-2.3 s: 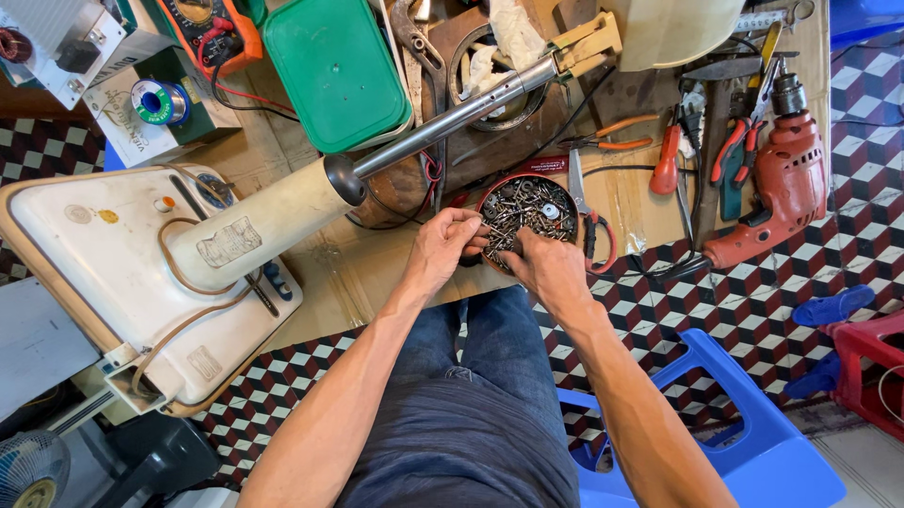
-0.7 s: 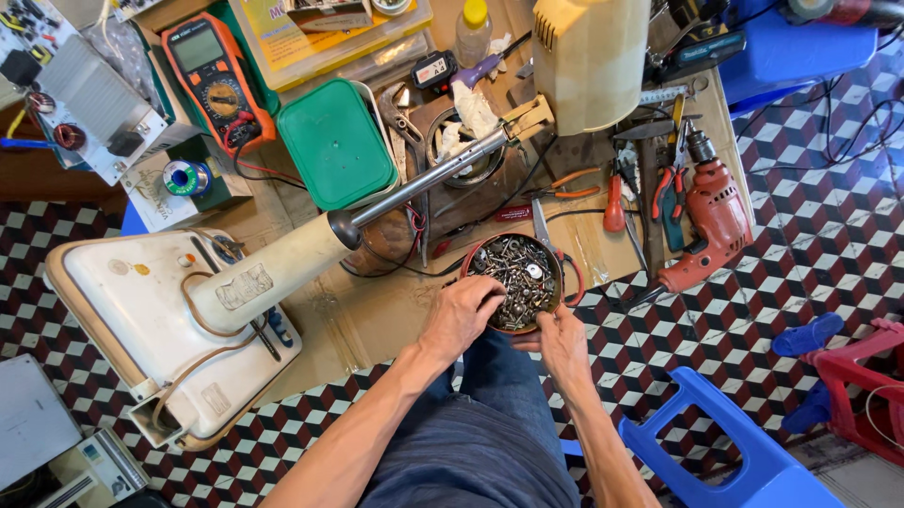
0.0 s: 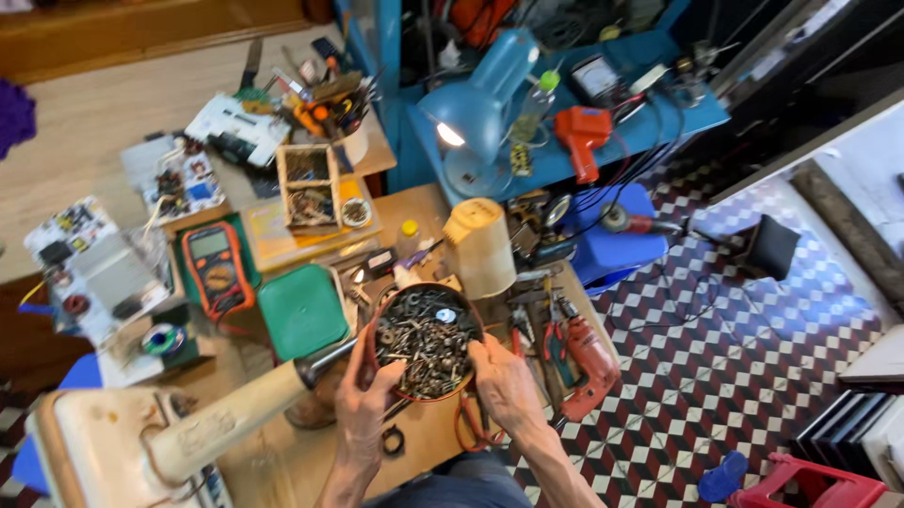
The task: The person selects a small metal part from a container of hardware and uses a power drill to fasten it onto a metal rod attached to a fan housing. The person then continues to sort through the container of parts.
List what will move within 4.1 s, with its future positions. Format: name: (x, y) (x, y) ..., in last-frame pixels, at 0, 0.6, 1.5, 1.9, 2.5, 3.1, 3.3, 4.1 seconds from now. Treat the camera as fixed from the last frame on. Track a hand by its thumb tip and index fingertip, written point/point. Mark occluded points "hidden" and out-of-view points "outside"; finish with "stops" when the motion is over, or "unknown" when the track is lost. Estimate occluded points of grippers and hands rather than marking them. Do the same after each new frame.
round red tin of screws and washers: (425, 341) (420, 330) (394, 298) (390, 288) (397, 286) (400, 290) stops
left hand: (394, 363)/(376, 324) (361, 305)/(384, 293) (321, 284)/(337, 278) (317, 273)/(345, 273) (332, 267)/(362, 288) (337, 269)/(355, 276) (333, 272)/(352, 274) (371, 274)/(349, 274)
right hand: (472, 337)/(467, 334) (478, 282)/(464, 272) (442, 252)/(421, 274) (431, 240)/(414, 254) (442, 244)/(420, 258) (439, 249)/(421, 261) stops

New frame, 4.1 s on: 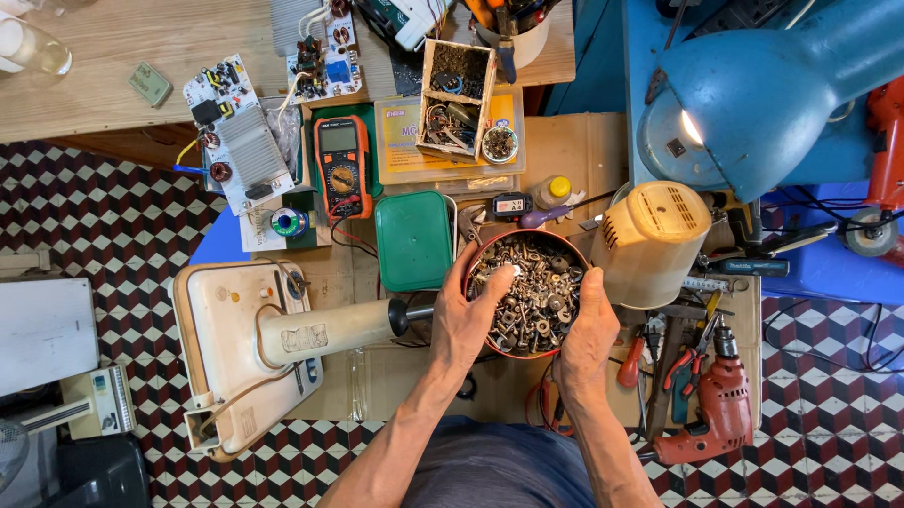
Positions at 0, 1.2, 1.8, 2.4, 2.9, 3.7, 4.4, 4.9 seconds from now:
round red tin of screws and washers: (527, 294) (525, 303) (524, 308) (528, 304) (523, 307) (526, 314) (514, 313) (517, 313)
left hand: (507, 272)/(477, 243) (527, 324)/(472, 251) (514, 299)/(474, 257) (475, 305)/(473, 257) (477, 300)/(472, 258) (490, 305)/(479, 262) (481, 301)/(468, 267) (482, 299)/(467, 271)
right hand: (598, 275)/(564, 267) (596, 282)/(565, 270) (594, 288)/(561, 279) (597, 285)/(568, 274) (593, 288)/(563, 277) (600, 301)/(567, 282) (556, 322)/(560, 275) (556, 316)/(557, 278)

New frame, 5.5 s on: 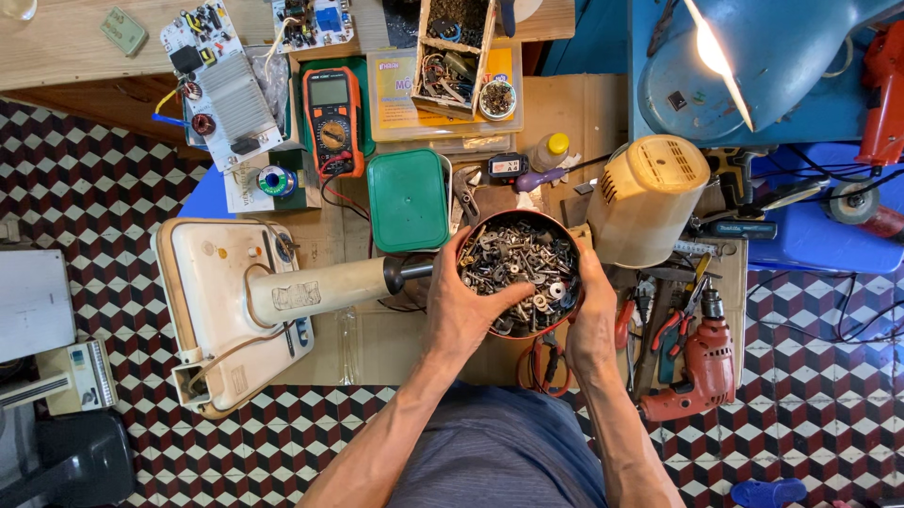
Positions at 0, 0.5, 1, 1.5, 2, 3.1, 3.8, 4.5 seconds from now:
round red tin of screws and washers: (518, 274) (511, 272) (519, 275) (522, 275) (520, 272) (540, 249) (535, 249) (530, 247)
left hand: (526, 286)/(463, 229) (497, 254)/(462, 230) (453, 256)/(466, 228) (518, 318)/(468, 220) (514, 280)/(481, 217) (476, 206)/(495, 186) (471, 199)/(498, 183) (466, 195)/(493, 184)
right hand: (587, 253)/(556, 239) (587, 262)/(555, 241) (592, 262)/(562, 240) (597, 264)/(567, 241) (597, 258)/(563, 243) (625, 207)/(576, 202) (620, 220)/(578, 209) (609, 215)/(574, 207)

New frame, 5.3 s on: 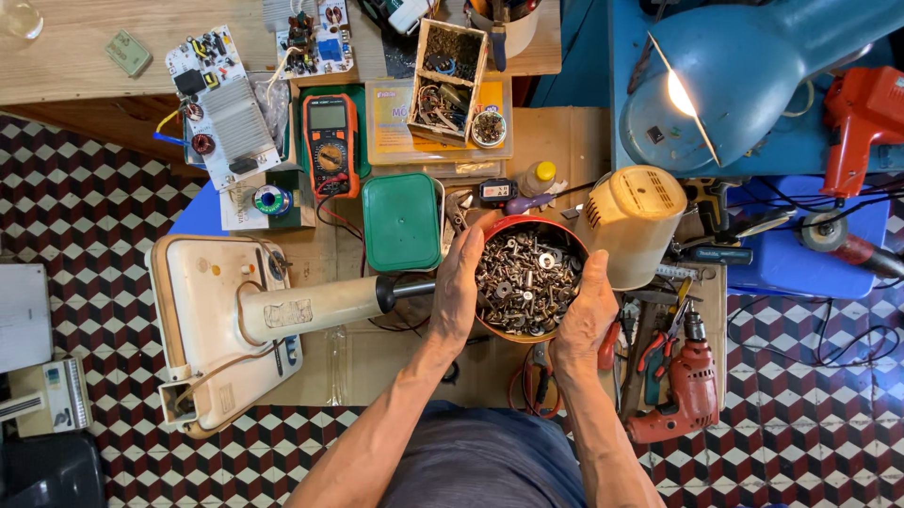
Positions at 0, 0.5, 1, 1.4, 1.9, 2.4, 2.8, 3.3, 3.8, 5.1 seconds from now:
round red tin of screws and washers: (528, 279) (530, 292) (535, 295) (531, 298) (528, 304) (528, 301) (527, 293) (527, 281) (532, 291) (516, 294)
small silver screw: hidden hidden hidden hidden hidden (498, 278) (490, 251) (480, 220) (494, 236) hidden
left hand: (469, 235)/(490, 218) (524, 292)/(477, 261) (527, 315)/(481, 257) (521, 306)/(475, 258) (518, 285)/(507, 272) (494, 284)/(485, 275) (462, 276)/(465, 266) (475, 230)/(477, 231) (490, 249)/(488, 243) (478, 238)/(477, 242)
right hand: (604, 259)/(566, 255) (610, 284)/(567, 281) (614, 287)/(573, 279) (610, 286)/(573, 278) (600, 291)/(567, 276) (603, 289)/(563, 285) (601, 293)/(565, 284) (601, 272)/(574, 265) (551, 272)/(564, 251) (571, 254)/(544, 258)

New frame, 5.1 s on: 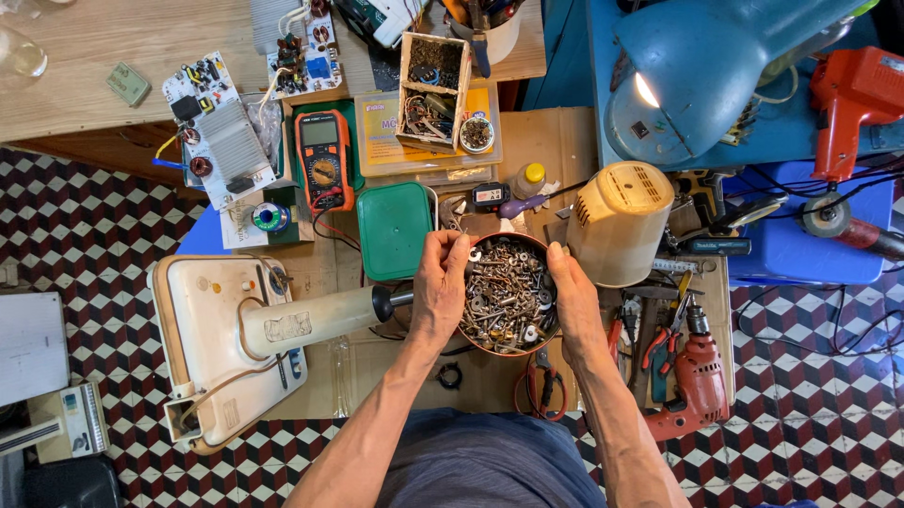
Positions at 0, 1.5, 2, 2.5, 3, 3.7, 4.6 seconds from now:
round red tin of screws and washers: (506, 294) (504, 256) (505, 307) (519, 260) (564, 303) (566, 313) (561, 299)
left hand: (464, 239)/(465, 243) (426, 224)/(443, 229) (429, 275)/(449, 273) (451, 222)/(464, 226) (443, 212)/(442, 217) (512, 217)/(513, 221) (509, 214)/(510, 216)
right hand: (558, 250)/(534, 256) (573, 235)/(546, 246) (572, 293)/(552, 281) (596, 251)/(565, 248) (641, 291)/(609, 286) (644, 308)/(615, 302) (642, 299)/(609, 290)

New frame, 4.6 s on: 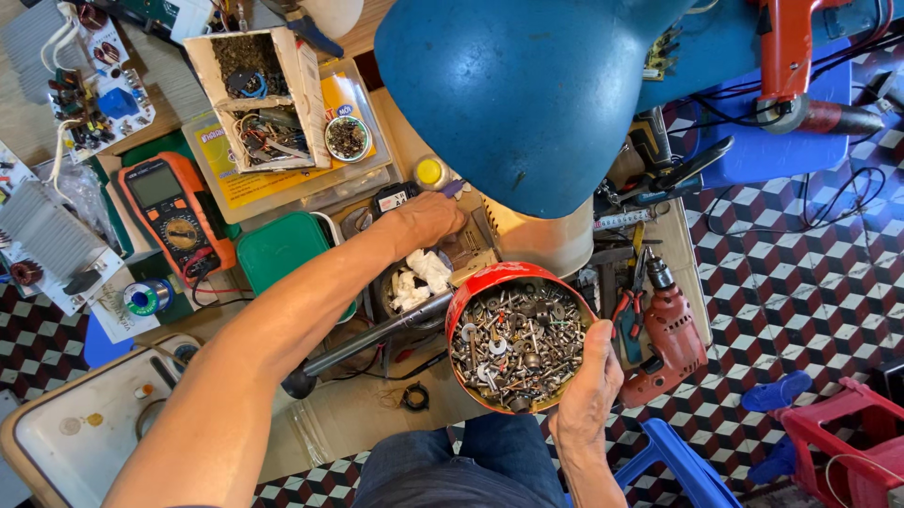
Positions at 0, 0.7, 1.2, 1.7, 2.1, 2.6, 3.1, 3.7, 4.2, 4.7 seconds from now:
round red tin of screws and washers: (521, 339) (478, 346) (474, 348) (458, 348) (448, 347) (443, 347) (442, 348) (436, 354) stops
small silver screw: hidden (428, 344) (373, 356) (432, 367) (469, 389) (458, 402) (443, 399) (423, 389) hidden hidden
left hand: (447, 223)/(449, 225) (412, 350)/(433, 336) (351, 362)/(385, 320) (442, 375)/(436, 351) (472, 397)/(466, 379) (461, 407)/(453, 393) (452, 405)/(438, 393) (439, 392)/(422, 380) (421, 377)/(437, 340) (376, 394)/(380, 351)
right hand: (611, 328)/(573, 311) (551, 318)/(520, 298) (548, 317)/(516, 305) (528, 315)/(495, 300) (522, 312)/(489, 299) (515, 314)/(483, 309) (511, 311)/(480, 301) (507, 318)/(475, 301) (499, 321)/(469, 308) (508, 318)/(477, 301)

